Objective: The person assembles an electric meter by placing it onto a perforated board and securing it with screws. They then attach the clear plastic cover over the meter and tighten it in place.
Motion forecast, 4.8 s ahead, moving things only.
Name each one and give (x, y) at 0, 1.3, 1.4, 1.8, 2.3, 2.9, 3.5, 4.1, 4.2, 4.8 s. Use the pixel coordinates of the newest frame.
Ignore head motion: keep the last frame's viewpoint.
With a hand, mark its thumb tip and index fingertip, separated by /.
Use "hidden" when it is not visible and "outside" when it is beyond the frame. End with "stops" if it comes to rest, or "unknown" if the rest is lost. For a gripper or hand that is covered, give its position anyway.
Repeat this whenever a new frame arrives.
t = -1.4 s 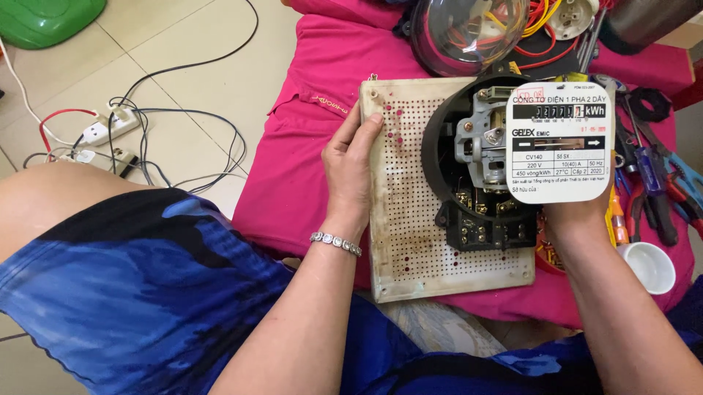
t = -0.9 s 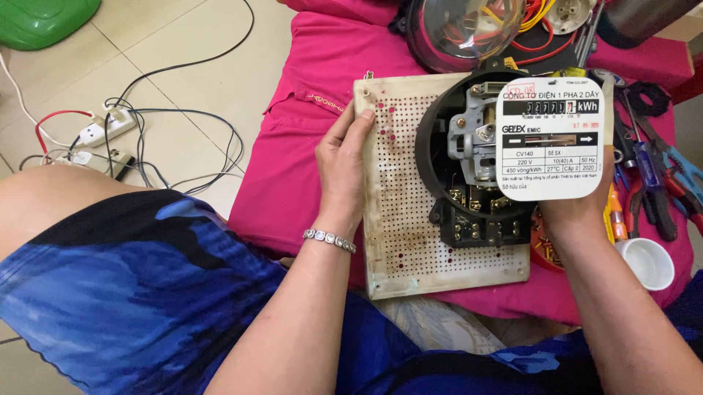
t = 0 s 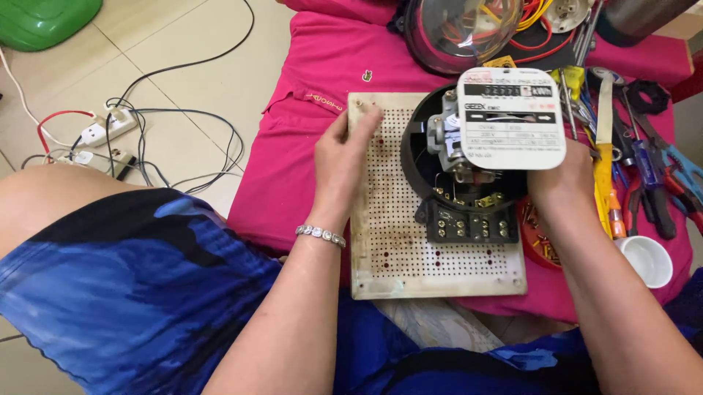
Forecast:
white perforated board: (436, 197) (427, 200) (428, 199) (422, 192) (429, 187) stops
black electric meter with white faceplate: (479, 151) (455, 150) (456, 150) (454, 146) (457, 145) (457, 139) (452, 138) stops
left hand: (377, 116)/(367, 112) (402, 140)/(399, 109) (402, 138)/(401, 109) (402, 133)/(403, 105) (399, 146)/(405, 104) (429, 238)/(427, 155) (427, 234)/(419, 166) (434, 231)/(423, 154) (432, 226)/(425, 161) (424, 198)/(417, 169)
right hand: (530, 125)/(538, 160) (504, 139)/(508, 151) (505, 137)/(508, 158) (506, 142)/(509, 164) (509, 136)/(517, 128) (503, 186)/(521, 145) (475, 234)/(512, 158) (482, 234)/(510, 154) (478, 230)/(508, 156) (474, 207)/(501, 181)

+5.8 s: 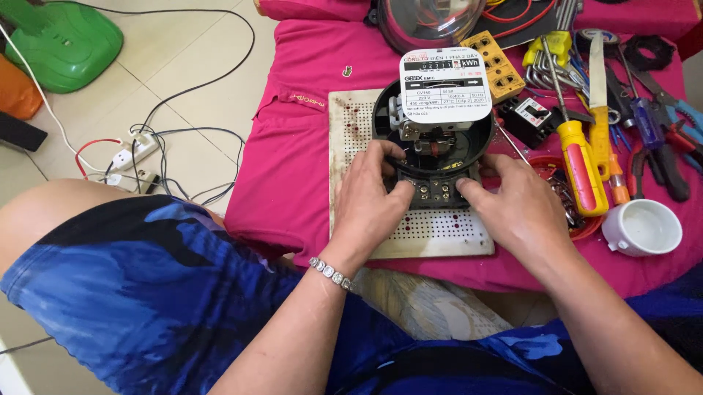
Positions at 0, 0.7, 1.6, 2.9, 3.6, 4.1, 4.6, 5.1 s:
clear plastic dome cover: (428, 19) (428, 19) (428, 19) outside outside outside (439, 73) (435, 92)
left hand: (404, 186)/(400, 159) (399, 167)/(382, 132) (386, 151)/(369, 117) (409, 24)/(367, 24) (405, 10)/(373, 12) outside/(380, 23) (423, 69)/(382, 93) (425, 90)/(380, 111)
right hand: (465, 185)/(487, 168) (482, 173)/(493, 166) (505, 156)/(510, 155) (467, 9)/(497, 1) outside outside/(537, 6) (493, 27)/(529, 86) (476, 41)/(501, 98)

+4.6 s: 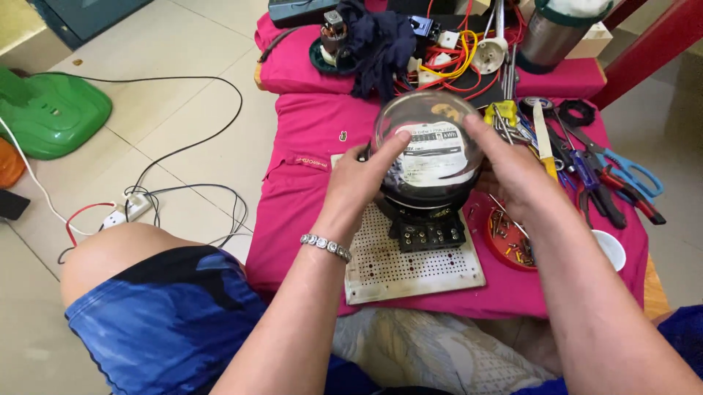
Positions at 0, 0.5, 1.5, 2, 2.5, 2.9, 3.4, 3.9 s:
clear plastic dome cover: (428, 148) (425, 160) (423, 166) (425, 163) stops
left hand: (411, 139)/(372, 150) (411, 152)/(370, 163) (410, 157)/(371, 168) (343, 159)/(352, 175) (369, 181)/(367, 181) (387, 207)/(368, 185) (397, 212)/(372, 186) (378, 190)/(369, 166)
right hand: (458, 111)/(484, 144) (447, 119)/(464, 152) (442, 142)/(457, 171) (465, 132)/(478, 155) (476, 117)/(483, 153) (497, 137)/(474, 139) (491, 136)/(475, 144) (489, 148)/(472, 155)

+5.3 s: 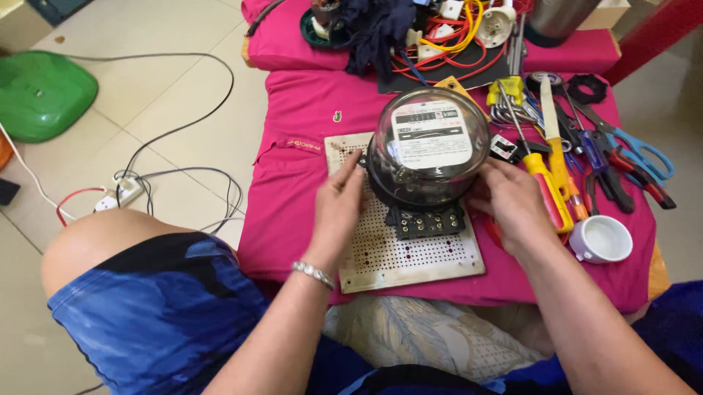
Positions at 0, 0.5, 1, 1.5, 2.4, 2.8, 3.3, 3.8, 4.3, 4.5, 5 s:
clear plastic dome cover: (428, 143) (437, 139) (436, 138) (440, 134) (422, 137) (421, 134) (417, 137) (411, 135) (416, 136) stops
left hand: (357, 172)/(358, 154) (388, 193)/(371, 171) (400, 201)/(367, 180) (374, 184)/(366, 153) (371, 174)/(359, 154) (365, 154)/(363, 142) (376, 117)/(378, 127) (357, 116)/(367, 121) (367, 100)/(367, 120) (368, 101)/(368, 120) (337, 122)/(336, 113)
right hand: (479, 161)/(478, 156) (482, 153)/(470, 153) (479, 150)/(474, 159) (486, 165)/(471, 172) (491, 189)/(482, 163) (480, 191)/(477, 175) (468, 200)/(454, 196) (473, 193)/(462, 177) (480, 194)/(471, 176) (474, 190)/(475, 161) (478, 209)/(477, 194)

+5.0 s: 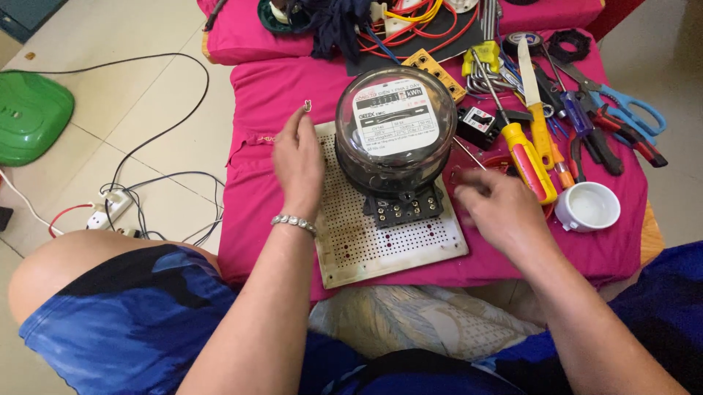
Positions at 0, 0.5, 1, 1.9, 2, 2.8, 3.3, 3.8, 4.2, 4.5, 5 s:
white perforated board: (379, 197) (377, 201) (382, 210) (377, 210) (377, 207) (375, 219) (350, 207) (368, 191) (374, 194) (385, 193) (384, 198)
black electric meter with white faceplate: (394, 144) (399, 147) (398, 156) (401, 152) (402, 149) (379, 150) (334, 143) (348, 131) (350, 142) (360, 144) (363, 148)
clear plastic dome cover: (395, 126) (400, 129) (399, 137) (404, 133) (405, 130) (376, 131) (324, 126) (341, 113) (344, 128) (353, 129) (357, 135)
left hand: (306, 119)/(307, 108) (314, 138)/(302, 132) (306, 123)/(289, 139) (303, 127)/(310, 143) (300, 127)/(308, 141) (277, 164)/(289, 178) (246, 184)/(258, 199) (279, 195)/(272, 204) (300, 210)/(285, 209) (311, 223)/(298, 218) (280, 182)/(277, 160)
right hand: (462, 198)/(463, 181) (455, 245)/(465, 243) (447, 257)/(463, 265) (448, 253)/(462, 260) (466, 249)/(463, 252) (431, 267)/(435, 257) (411, 220)/(428, 208) (436, 181)/(450, 177) (430, 202)/(453, 180) (447, 192)/(465, 177) (437, 186)/(448, 162)

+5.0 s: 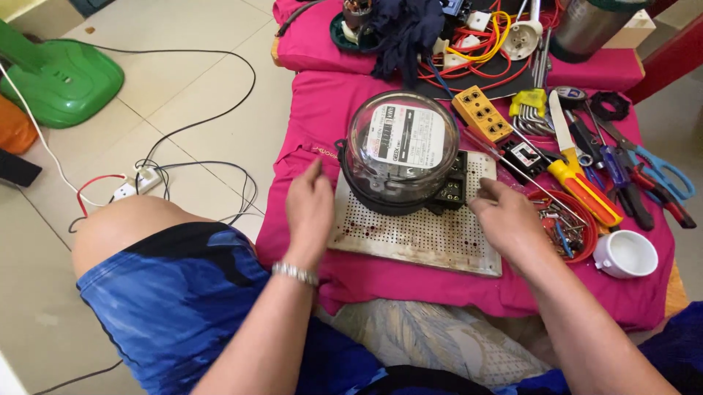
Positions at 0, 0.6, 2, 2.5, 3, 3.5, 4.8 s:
black electric meter with white faceplate: (403, 159) (402, 157) (403, 178) stops
clear plastic dome cover: (402, 146) (401, 145) (401, 169) stops
left hand: (323, 179)/(321, 159) (332, 178)/(343, 145) (344, 209)/(344, 169) (329, 203)/(339, 169) (330, 193)/(340, 166) (339, 184)/(341, 166) (331, 190)/(338, 175)
right hand: (473, 203)/(482, 183) (458, 202)/(468, 180) (470, 211)/(469, 184) (471, 213)/(465, 169) (470, 213)/(461, 173) (465, 215)/(465, 172) (458, 215)/(460, 175)

